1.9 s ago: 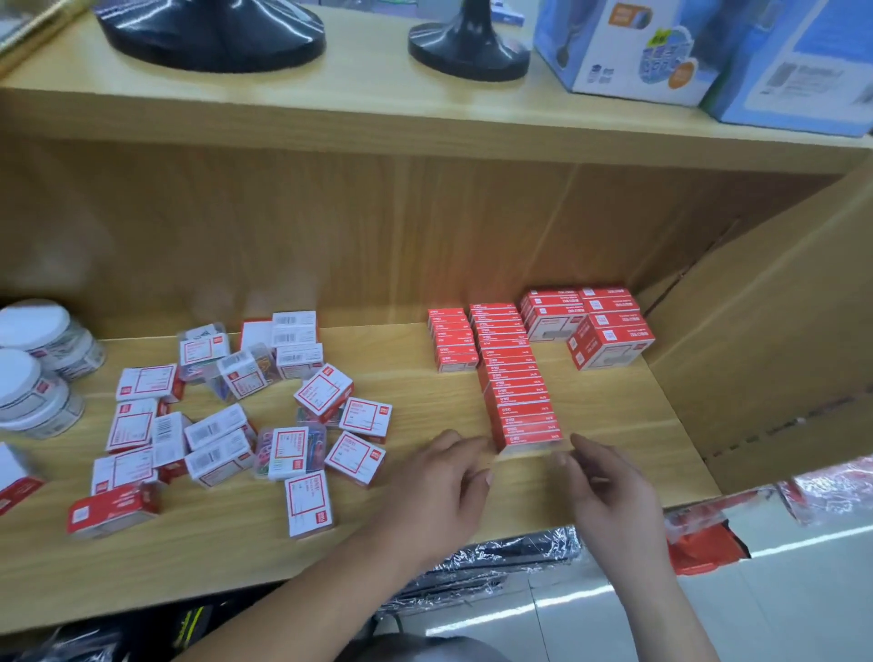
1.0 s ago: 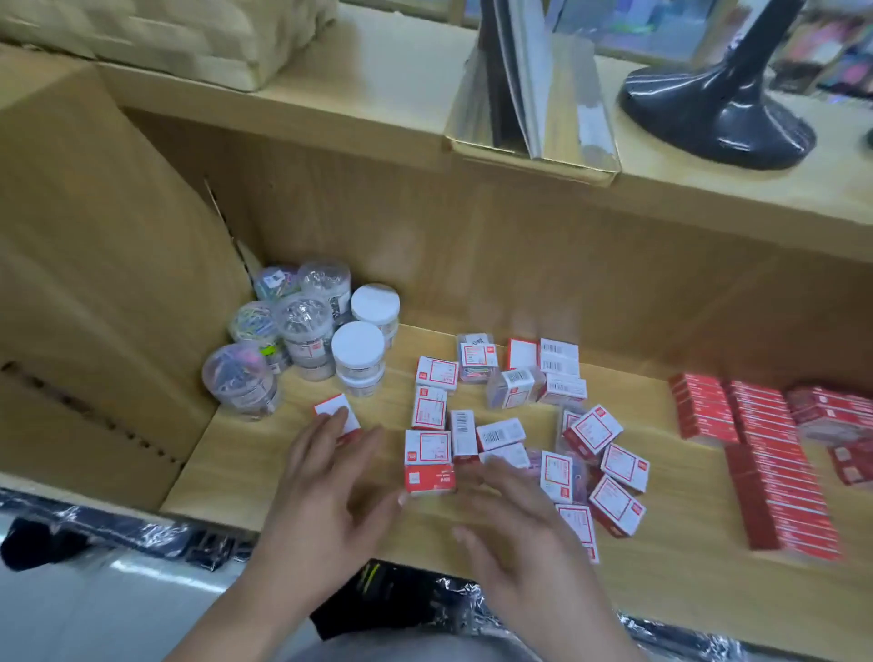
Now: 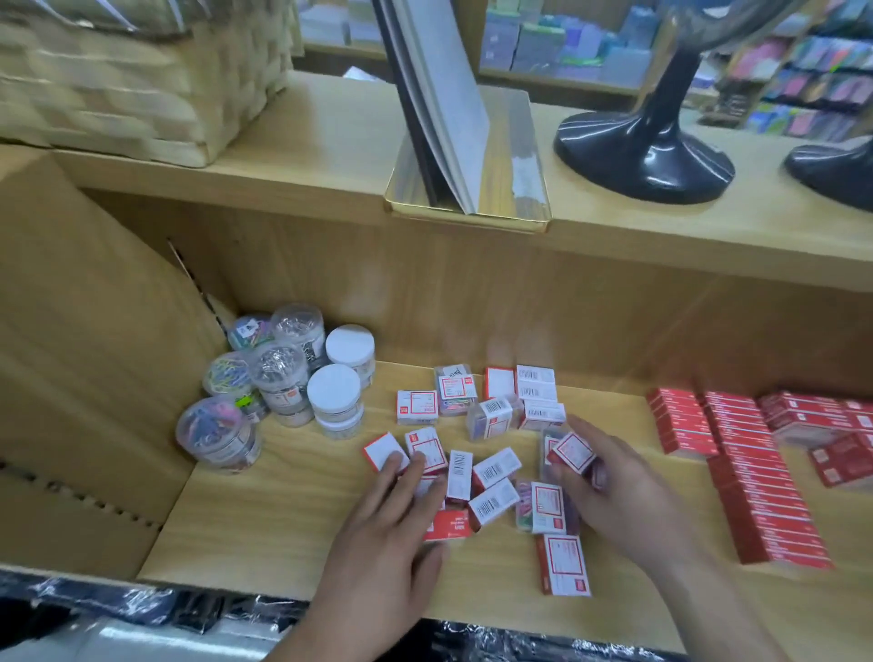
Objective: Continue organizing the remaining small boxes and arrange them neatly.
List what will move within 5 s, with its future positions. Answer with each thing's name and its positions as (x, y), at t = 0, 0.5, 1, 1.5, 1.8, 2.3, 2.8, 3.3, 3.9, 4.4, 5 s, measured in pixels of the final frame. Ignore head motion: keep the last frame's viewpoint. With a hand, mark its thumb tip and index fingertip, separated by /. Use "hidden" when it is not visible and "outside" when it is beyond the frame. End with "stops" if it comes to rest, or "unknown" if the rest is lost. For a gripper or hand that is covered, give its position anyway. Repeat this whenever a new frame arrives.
small red and white box: (385, 452) (400, 441) (407, 448) (407, 448) (407, 448) (407, 448) (407, 453) (457, 473) stops
small red and white box: (417, 404) (417, 404) (417, 404) (417, 404) (417, 404) (417, 404) (417, 404) (417, 404) (423, 437) (435, 435) (435, 435)
small red and white box: (426, 448) (447, 443) (446, 453) stops
small red and white box: (426, 486) (426, 490) (427, 495) (427, 495) (427, 495) (420, 497) (413, 498) (451, 522) stops
small red and white box: (447, 524) (459, 520) (454, 533) (447, 550) stops
small red and white box: (460, 476) (476, 467) (479, 468) stops
small red and white box: (496, 467) (513, 466) (501, 474) (487, 484) stops
small red and white box: (494, 502) (494, 504) (510, 504) (525, 504) stops
clear plastic box of coloured clips: (546, 508) (546, 508) (563, 500) (415, 492) (336, 506) (343, 502) (349, 497) (398, 475) (378, 483) (387, 451) (385, 450)
clear plastic box of coloured clips: (552, 457) (552, 457) (552, 457) (559, 456) (467, 450) (345, 488) (354, 477) (398, 455) (375, 461) (382, 427) (378, 424)
clear plastic box of coloured clips: (456, 388) (456, 388) (456, 388) (456, 388) (456, 388) (456, 388) (456, 388) (456, 388) (458, 393) (466, 402) (423, 377)
small red and white box: (573, 452) (594, 424) (607, 437) stops
left hand: (446, 550)/(443, 479) (473, 539)/(467, 462) (553, 526)/(556, 477) (437, 532)/(408, 467) (361, 540)/(325, 486) (320, 571)/(295, 492) (351, 530)/(343, 484) (390, 501)/(399, 458) (369, 511)/(376, 471) (376, 502)/(375, 437) (385, 533)/(375, 476)
right hand: (553, 467)/(567, 419) (600, 439)/(608, 420) (596, 480)/(583, 455) (543, 490)/(552, 446) (440, 496)/(460, 410) (300, 542)/(336, 445) (408, 501)/(409, 464) (450, 472)/(464, 462) (422, 458)/(416, 421) (464, 402)/(463, 384) (395, 364)/(426, 354)

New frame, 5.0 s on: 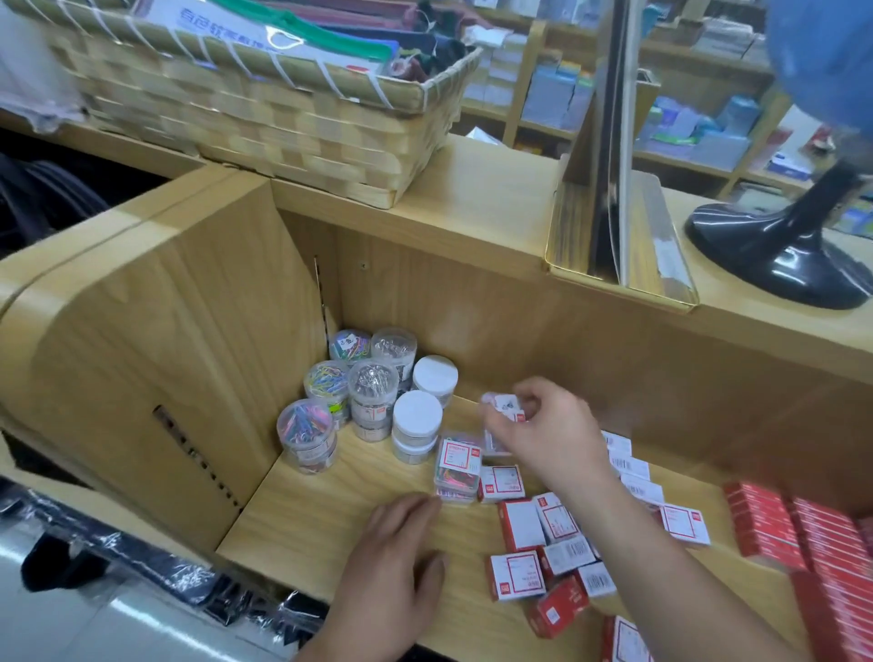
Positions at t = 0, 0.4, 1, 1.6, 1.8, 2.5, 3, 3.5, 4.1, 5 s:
clear plastic box of coloured clips: (457, 485) (457, 485) (462, 429) (465, 422) stops
clear plastic box of coloured clips: (460, 459) (460, 459) (468, 410) (471, 403) stops
clear plastic box of coloured clips: (502, 420) (491, 462) (447, 472) (451, 466) stops
small red and white box: (699, 630) (699, 630) (699, 630) (699, 630) (699, 630) (699, 630) (699, 630) (705, 630) (695, 636) (674, 618)
left hand: (445, 568)/(442, 507) (446, 552)/(454, 503) (417, 534)/(425, 505) (449, 538)/(448, 516) (451, 520)/(448, 502) (459, 511)/(458, 484) (576, 557)/(576, 530) (557, 636)/(543, 556) (503, 626)/(494, 555) (491, 613)/(489, 552)
right hand: (485, 403)/(511, 399) (470, 437)/(502, 439) (424, 450)/(467, 438) (479, 454)/(471, 447) (484, 449)/(468, 438) (503, 450)/(505, 431) (700, 599)/(703, 588) (679, 659)/(700, 607) (669, 659)/(696, 648) outside/(630, 643)

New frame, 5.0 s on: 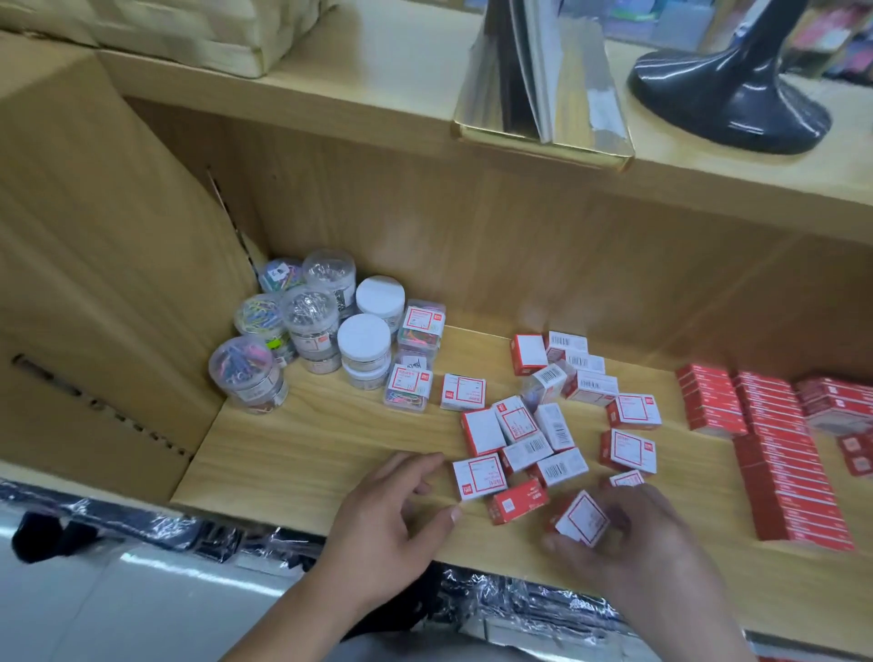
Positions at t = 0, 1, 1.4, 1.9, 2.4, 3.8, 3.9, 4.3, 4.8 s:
small red and white box: (479, 476) (433, 471) (420, 469) (420, 469) (420, 469) (420, 469) (420, 469) (420, 469) (431, 469)
clear plastic box of coloured clips: (544, 384) (544, 384) (544, 384) (544, 384) (550, 378) (411, 370) stops
left hand: (454, 513)/(449, 461) (423, 501)/(425, 458) (380, 427)/(366, 386) (389, 431)/(404, 410) (548, 385)/(527, 385) (375, 424)/(374, 406) (381, 426)/(378, 408) (394, 401)/(400, 382) (442, 497)/(437, 464)
right hand: (552, 553)/(585, 519) (470, 465)/(483, 444) (408, 435)/(417, 395) (405, 450)/(395, 408) (577, 426)/(581, 404) (415, 363)/(436, 400) (407, 365)/(435, 403) (411, 363)/(439, 400) (478, 429)/(485, 425)

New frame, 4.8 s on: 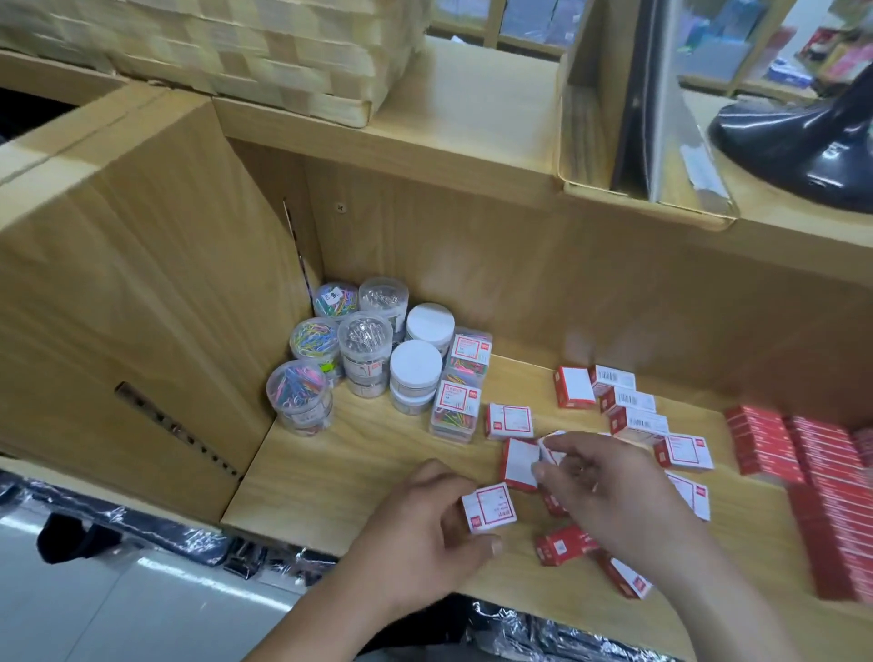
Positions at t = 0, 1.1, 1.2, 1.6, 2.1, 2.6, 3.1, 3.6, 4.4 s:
small red and white box: (509, 420) (516, 423) (512, 423) (522, 448) (529, 446) (531, 421) (513, 399) (513, 392) (512, 355)
small red and white box: (488, 508) (494, 498) (494, 501) (502, 511) (502, 511) (504, 513) (477, 472) (525, 414) (511, 373)
left hand: (496, 537)/(490, 501) (486, 502)/(474, 472) (491, 508)/(480, 480) (507, 474)/(508, 438) (469, 496)/(464, 459) (520, 529)/(480, 489) (472, 483)/(473, 424) (461, 442)/(471, 400) (480, 475)/(466, 449)
right hand: (535, 468)/(541, 465) (507, 426)/(534, 415) (512, 428)/(534, 420) (509, 456)/(512, 402) (546, 458)/(541, 439) (543, 419)/(544, 408) (531, 413)/(528, 393) (528, 423)/(529, 398) (517, 383)/(524, 360)

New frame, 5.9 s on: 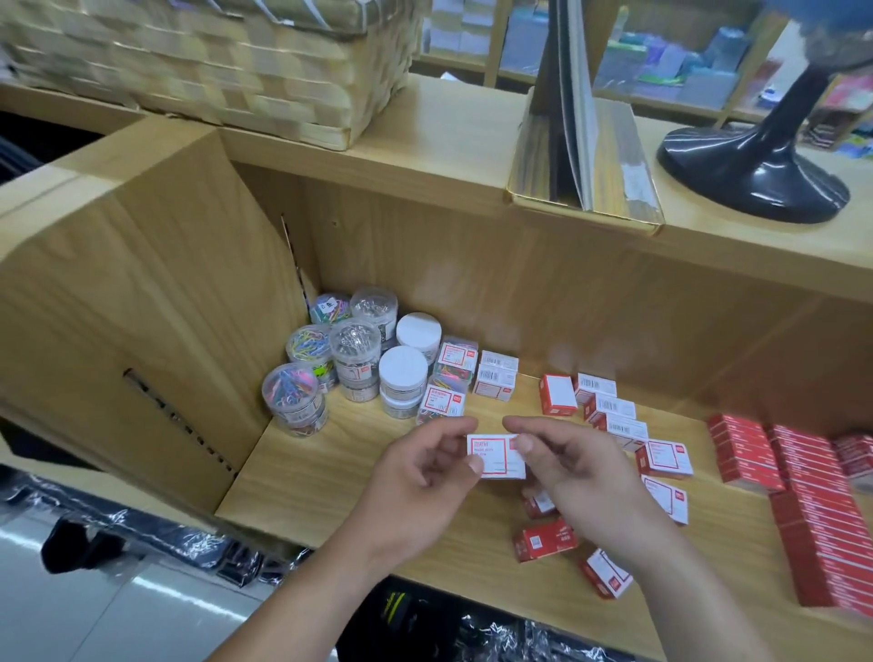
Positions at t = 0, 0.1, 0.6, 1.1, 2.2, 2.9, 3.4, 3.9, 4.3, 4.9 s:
small red and white box: (495, 456) (492, 451) (503, 403) (488, 391) stops
small red and white box: (546, 539) (546, 539) (546, 539) (546, 539) (475, 504) (447, 500) (450, 504) (438, 513) (459, 501) (490, 431)
small red and white box: (580, 512) (580, 512) (580, 512) hidden (583, 512) (499, 522) (504, 514) (463, 485) (467, 477) (493, 410)
left hand: (477, 460)/(475, 426) (472, 457)/(470, 426) (451, 461)/(455, 443) (442, 478)/(439, 470) (470, 506)/(475, 486) (467, 537)/(423, 524) (449, 526)/(451, 481) (420, 523)/(433, 490) (442, 516)/(451, 485) (427, 481)/(427, 452)
right hand: (522, 438)/(505, 423) (534, 433)/(513, 416) (512, 416)/(513, 398) (496, 398)/(506, 377) (578, 541)/(574, 497) (508, 514)/(506, 513) (510, 538)/(518, 503) (482, 522)/(478, 486) (448, 521)/(476, 462) (488, 445)/(504, 406)

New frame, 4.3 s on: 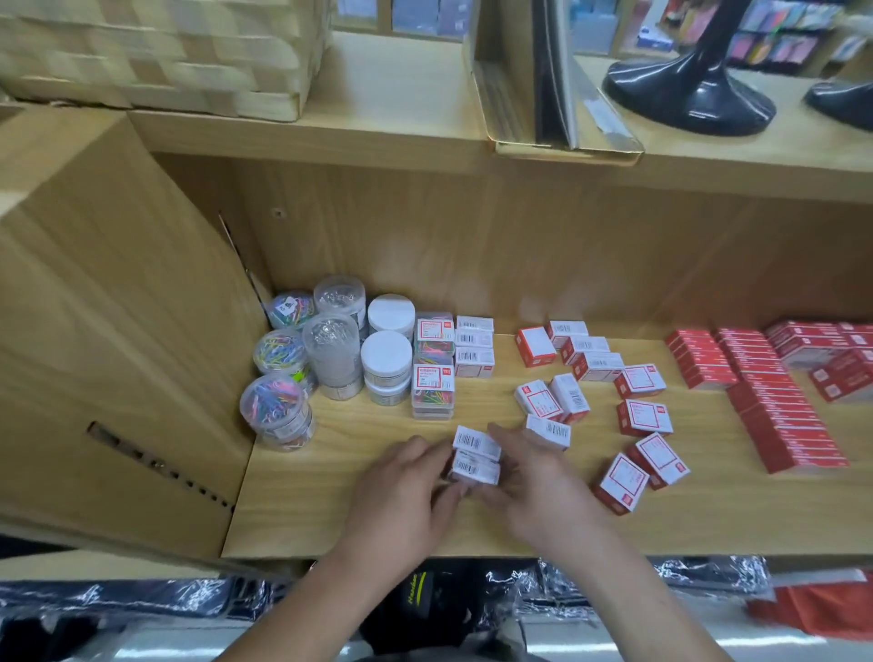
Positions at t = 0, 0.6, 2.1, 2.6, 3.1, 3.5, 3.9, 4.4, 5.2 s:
small red and white box: (475, 468) (485, 395) stops
small red and white box: (477, 444) (483, 374) stops
small red and white box: (621, 483) (621, 483) (648, 495) (630, 503) (474, 490) (473, 467) (475, 447) (484, 454) (481, 454)
small red and white box: (659, 460) (659, 460) (672, 458) (661, 470) (541, 447) (482, 419) stops
left hand: (464, 487)/(463, 455) (442, 458)/(431, 430) (608, 513)/(592, 459) (585, 511)/(560, 473) (449, 494)/(437, 455) (462, 473)/(481, 418) (460, 459)/(480, 399) (464, 480)/(459, 427) (471, 470)/(459, 437)
right hand: (470, 489)/(481, 427) (486, 409)/(493, 368) (665, 475)/(661, 455) (651, 491)/(658, 465) (539, 470)/(541, 437) (489, 442)/(494, 410) (516, 437)/(521, 421) (515, 463)/(503, 427) (502, 454)/(508, 439)

